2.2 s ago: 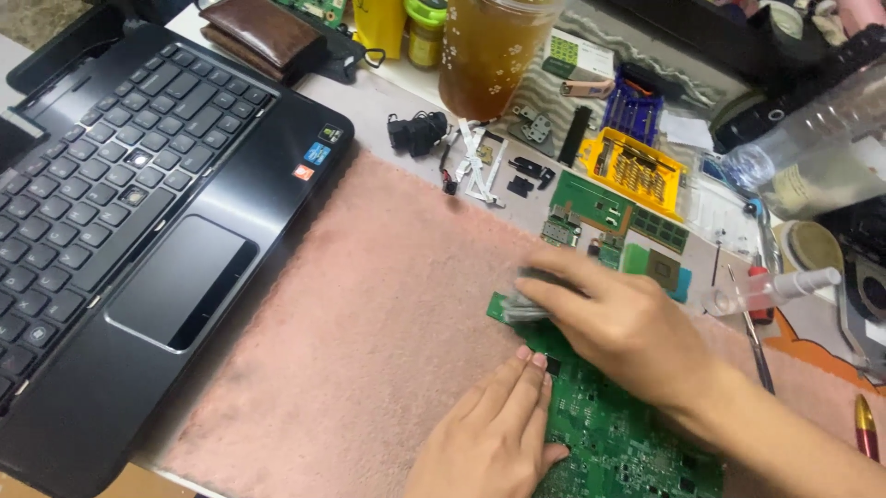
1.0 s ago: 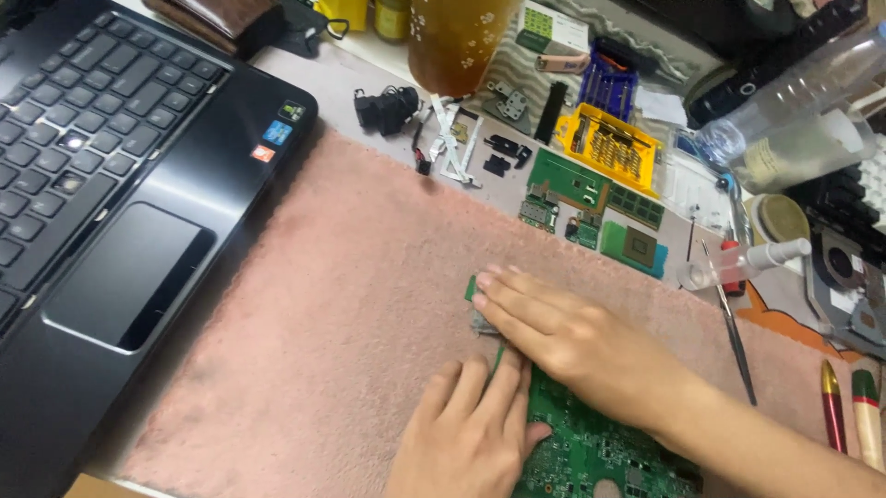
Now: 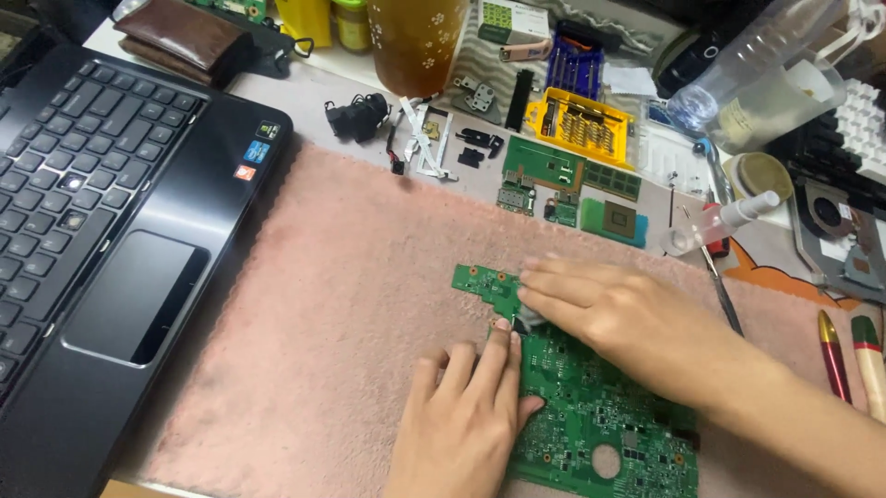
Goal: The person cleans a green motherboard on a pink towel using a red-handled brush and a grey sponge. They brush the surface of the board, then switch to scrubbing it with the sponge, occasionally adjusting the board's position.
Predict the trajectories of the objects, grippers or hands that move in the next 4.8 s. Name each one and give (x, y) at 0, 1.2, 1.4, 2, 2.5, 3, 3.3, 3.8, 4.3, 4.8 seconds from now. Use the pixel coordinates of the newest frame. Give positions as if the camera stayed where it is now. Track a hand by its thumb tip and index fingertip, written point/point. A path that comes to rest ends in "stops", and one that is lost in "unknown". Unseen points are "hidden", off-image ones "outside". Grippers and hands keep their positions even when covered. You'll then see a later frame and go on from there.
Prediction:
grey sponge cloth: (532, 315) (579, 330) (528, 317) (584, 331) (595, 335) (692, 296) (689, 342) (634, 348) (593, 298) (524, 291)
left hand: (541, 398)/(512, 336) (547, 399)/(511, 328) (546, 395)/(512, 333) (544, 396)/(513, 328) (537, 396)/(511, 332) (540, 394)/(524, 332) (465, 312)/(451, 238) (435, 314)/(423, 230) (475, 317)/(491, 230) (474, 303)/(485, 185)
right hand: (569, 332)/(520, 294) (637, 346)/(568, 314) (565, 334)/(521, 294) (629, 357)/(577, 322) (646, 360)/(588, 330) (690, 312)/(662, 272) (670, 360)/(656, 336) (598, 369)/(607, 344) (564, 311)/(555, 298) (513, 318)/(524, 303)

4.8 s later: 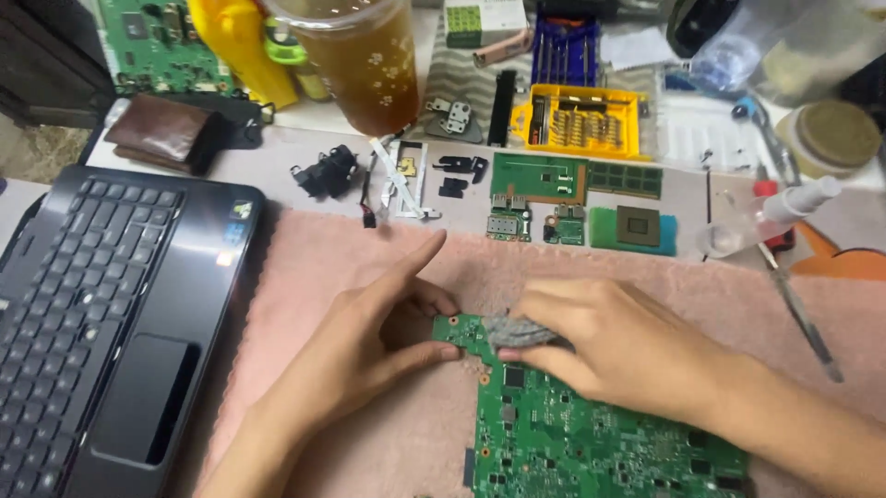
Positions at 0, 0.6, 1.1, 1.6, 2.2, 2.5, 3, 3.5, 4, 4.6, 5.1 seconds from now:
grey sponge cloth: (519, 332) (522, 369) (546, 318) (547, 328) (582, 330) (582, 364) (618, 388) (645, 367) (581, 350) (503, 354) (540, 353)
left hand: (455, 361)/(443, 234) (448, 352)/(436, 231) (518, 399)/(483, 228) (514, 416)/(501, 262) (518, 415)/(516, 261) (519, 416)/(517, 263) (519, 414)/(521, 266) (519, 412)/(522, 263) (483, 475)/(483, 260) (483, 473)/(489, 275) (490, 466)/(499, 277)
right hand: (508, 366)/(521, 344) (550, 380)/(567, 372) (544, 349)/(560, 335) (569, 342)/(561, 341) (590, 353)/(598, 349) (620, 372)/(588, 369) (639, 398)/(607, 373) (660, 375)/(642, 352) (560, 374)/(560, 351) (535, 358)/(510, 359) (566, 366)/(541, 355)

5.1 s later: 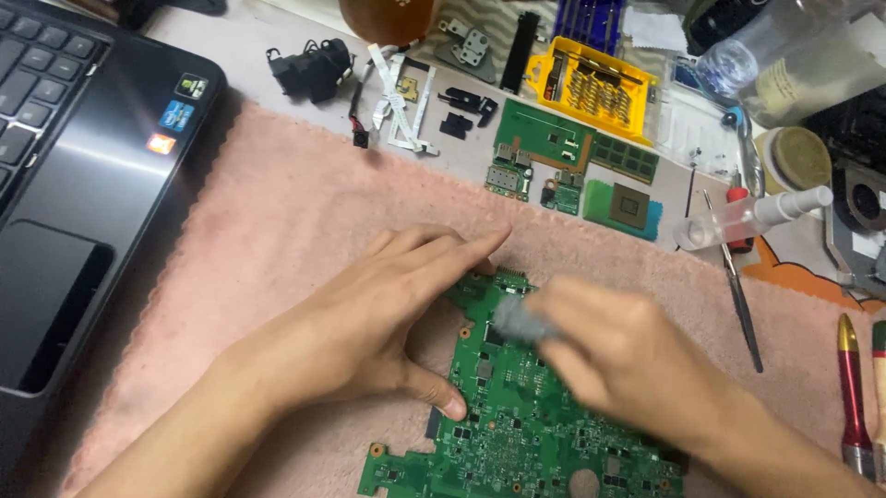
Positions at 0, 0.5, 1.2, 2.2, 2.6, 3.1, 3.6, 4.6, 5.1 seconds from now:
grey sponge cloth: (521, 320) (527, 390) (568, 368) (620, 394) (649, 363) (484, 376) (463, 380) (457, 416) (402, 454)
left hand: (462, 427)/(505, 232) (463, 427)/(509, 238) (459, 426)/(512, 248) (461, 424)/(507, 260) (463, 428)/(499, 261) outside/(397, 467) outside/(382, 480) outside/(389, 466) outside/(394, 442)
right hand: (544, 335)/(523, 321) (541, 401)/(521, 380) (587, 377)/(554, 374) (641, 396)/(607, 399) (644, 380)/(638, 356) (477, 392)/(468, 373) (472, 397)/(461, 383) (471, 438)/(455, 422) (418, 472)/(400, 462)

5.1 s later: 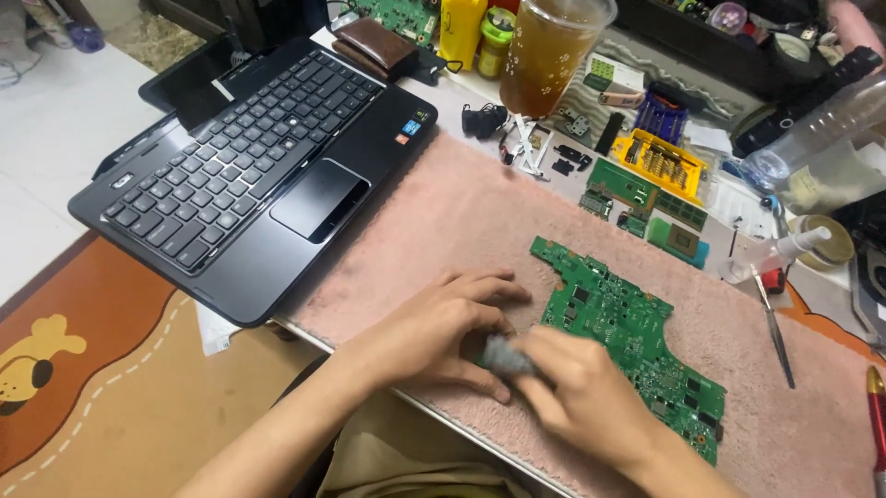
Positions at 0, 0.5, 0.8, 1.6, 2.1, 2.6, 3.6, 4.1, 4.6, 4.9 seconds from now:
grey sponge cloth: (507, 357) (477, 350) (520, 357) (548, 340) (520, 346) (481, 361) (557, 364) (556, 379) (566, 399) (584, 404)
left hand: (504, 405)/(505, 344) (498, 398)/(505, 339) (510, 408)/(514, 342) (526, 405)/(531, 357) (531, 405)/(509, 354) (517, 402)/(525, 336) (545, 421)/(584, 276) (547, 418)/(587, 276) (545, 419)/(590, 287) (541, 417)/(581, 289)
right hand: (516, 373)/(506, 361) (494, 372)/(483, 356) (527, 376)/(522, 362) (585, 352)/(572, 372) (540, 368)/(549, 372) (508, 374)/(514, 374) (592, 372)/(562, 379) (592, 383)/(544, 383) (595, 413)/(608, 417) (596, 426)/(588, 403)

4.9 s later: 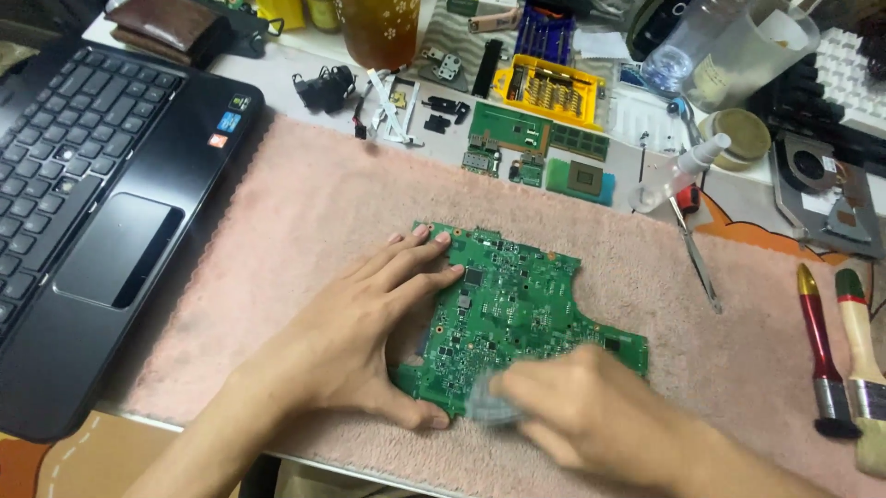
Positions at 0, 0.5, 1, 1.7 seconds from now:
grey sponge cloth: (490, 400) (534, 315) (520, 394) (533, 320)
right hand: (508, 419)/(491, 400) (551, 323)/(529, 315) (552, 396)/(523, 398) (561, 311)/(524, 324)

